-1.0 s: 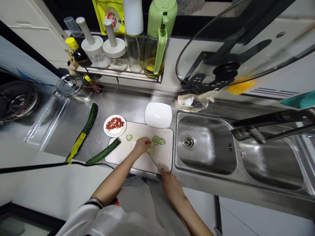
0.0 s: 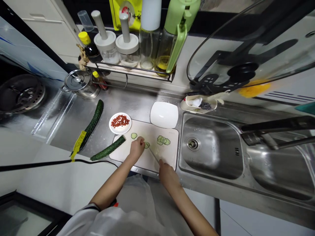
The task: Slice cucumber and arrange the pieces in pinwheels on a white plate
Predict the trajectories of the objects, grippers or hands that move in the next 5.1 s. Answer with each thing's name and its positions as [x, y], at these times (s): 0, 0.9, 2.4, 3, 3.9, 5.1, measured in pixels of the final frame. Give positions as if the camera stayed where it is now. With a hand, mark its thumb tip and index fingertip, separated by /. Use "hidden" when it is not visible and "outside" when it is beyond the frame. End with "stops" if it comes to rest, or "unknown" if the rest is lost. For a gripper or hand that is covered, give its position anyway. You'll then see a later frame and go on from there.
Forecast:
kitchen knife: [156, 157] [157, 158] [158, 162] [160, 164] [160, 164] [160, 159]
cucumber slice: [147, 145] [147, 145] [134, 136] stops
left hand: [142, 143]/[144, 140] [142, 143]/[144, 140] [148, 137]/[148, 132] [161, 140]/[164, 138] [162, 142]/[163, 141] [146, 144]/[149, 141]
right hand: [165, 169]/[160, 165] [165, 170]/[160, 165] [169, 176]/[162, 171] [169, 175]/[162, 171] [169, 175]/[163, 169] [172, 173]/[165, 170]

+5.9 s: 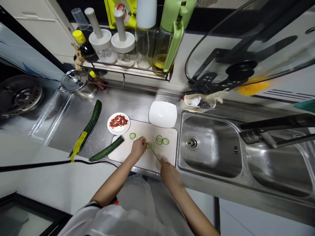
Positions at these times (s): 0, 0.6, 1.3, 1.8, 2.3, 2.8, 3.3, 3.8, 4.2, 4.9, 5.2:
kitchen knife: [157, 157] [157, 157] [159, 160] [158, 160] [158, 161] [159, 164] [160, 165] [160, 164] [159, 162] [158, 156] [155, 154]
cucumber slice: [149, 145] [149, 145] [149, 145] [133, 136] stops
cucumber slice: hidden hidden hidden hidden hidden [159, 141] [159, 141] [159, 141] [155, 143] [146, 142] [146, 142]
left hand: [144, 144]/[146, 141] [144, 144]/[146, 142] [146, 143]/[147, 145] [131, 135]/[131, 135] [139, 136]/[139, 134] [157, 142]/[156, 140] [157, 143]/[158, 142] [156, 143]/[158, 142] [153, 144]/[156, 143] [142, 142]/[145, 141] [142, 141]/[145, 141]
right hand: [166, 168]/[161, 164] [166, 168]/[160, 163] [172, 178]/[165, 170] [172, 179]/[164, 170] [171, 177]/[164, 170] [171, 176]/[165, 170] [171, 175]/[165, 170] [171, 175]/[164, 168] [172, 175]/[165, 170] [168, 170]/[162, 166] [163, 165]/[159, 159]

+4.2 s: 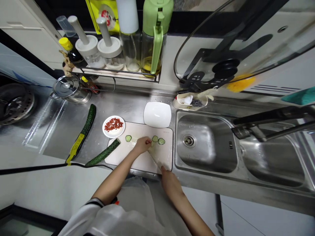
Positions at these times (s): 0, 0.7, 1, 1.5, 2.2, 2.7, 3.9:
kitchen knife: [156, 163] [154, 157] [151, 155] [151, 155] [154, 159] [154, 160] [155, 163]
cucumber slice: [151, 144] [142, 143] [142, 143] [142, 143] [142, 143] [130, 138] [128, 138]
left hand: [149, 145]/[151, 144] [138, 143]/[141, 142] [138, 143]/[141, 142] [138, 143]/[140, 142] [140, 142]/[141, 143] [127, 137]/[127, 139] [154, 140]/[159, 138]
right hand: [169, 175]/[162, 170] [164, 170]/[159, 167] [159, 165]/[155, 159] [159, 164]/[155, 158] [167, 173]/[160, 168] stops

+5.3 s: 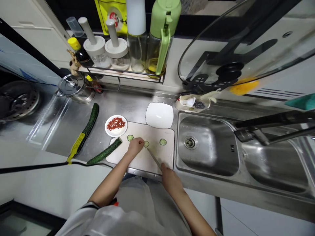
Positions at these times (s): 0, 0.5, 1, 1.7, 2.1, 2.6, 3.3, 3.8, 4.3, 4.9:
kitchen knife: [157, 160] [154, 154] [153, 154] [153, 155] [155, 159] [156, 159] [155, 160] stops
cucumber slice: [146, 144] [145, 144] [145, 144] [145, 144] [144, 142] [131, 138] stops
cucumber slice: [163, 142] [163, 142] [163, 142] [163, 142] [163, 142] [163, 142] [163, 142] [163, 142] [163, 141] [156, 141]
left hand: [143, 143]/[145, 144] [141, 142]/[143, 143] [141, 142]/[143, 143] [142, 142]/[143, 143] [139, 142]/[141, 142] [128, 138]/[128, 138] [144, 138]/[146, 134] [160, 142]/[164, 141] [160, 141]/[163, 140] [155, 142]/[156, 141]
right hand: [169, 175]/[162, 168] [163, 166]/[158, 156] [161, 165]/[156, 155] [162, 167]/[157, 158] [168, 174]/[161, 164] [168, 175]/[161, 162] [167, 174]/[160, 165] stops

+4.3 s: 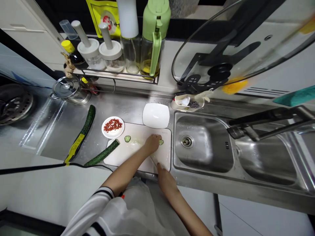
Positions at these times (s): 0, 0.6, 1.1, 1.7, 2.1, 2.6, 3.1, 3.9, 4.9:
kitchen knife: [155, 164] [155, 162] [154, 161] [150, 157] [150, 157] [151, 156] [152, 158] [153, 160] [155, 164]
cucumber slice: [160, 141] [153, 141] [143, 146] [142, 147] [142, 147] [143, 146] [143, 147] [129, 139] [128, 139]
left hand: [157, 141]/[160, 140] [152, 142]/[154, 141] [141, 145]/[142, 145] [139, 145]/[141, 146] [139, 145]/[141, 146] [139, 145]/[141, 145] [139, 145]/[141, 146] [125, 139]/[126, 140] [157, 142]/[156, 139]
right hand: [165, 174]/[158, 164] [166, 175]/[159, 165] [168, 176]/[160, 165] [159, 170]/[154, 162] [159, 167]/[154, 160] [159, 165]/[154, 158] unknown

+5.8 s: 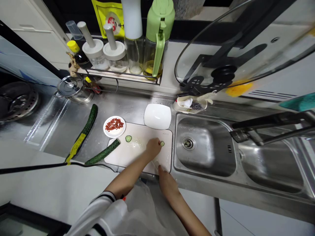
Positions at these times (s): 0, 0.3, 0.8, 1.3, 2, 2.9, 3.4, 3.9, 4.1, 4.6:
kitchen knife: [156, 166] [155, 165] [155, 163] [154, 156] [153, 155] [155, 160] [155, 159] [155, 160] [155, 160] [162, 159]
cucumber slice: [162, 143] [159, 142] [146, 145] [146, 145] [146, 145] [146, 145] [132, 139] stops
left hand: [160, 144]/[160, 144] [158, 144]/[158, 143] [144, 145]/[145, 145] [143, 144]/[145, 143] [142, 143]/[145, 143] [144, 144]/[145, 143] [131, 139]/[132, 140] [126, 138]/[126, 137] [127, 137]/[127, 136] [129, 141]/[130, 136]
right hand: [165, 175]/[160, 167] [165, 175]/[160, 169] [168, 178]/[161, 172] [164, 169]/[158, 162] [162, 166]/[157, 159] [167, 174]/[161, 167] [167, 174]/[161, 165] [167, 175]/[161, 165] [167, 175]/[160, 165] [164, 172]/[165, 162]

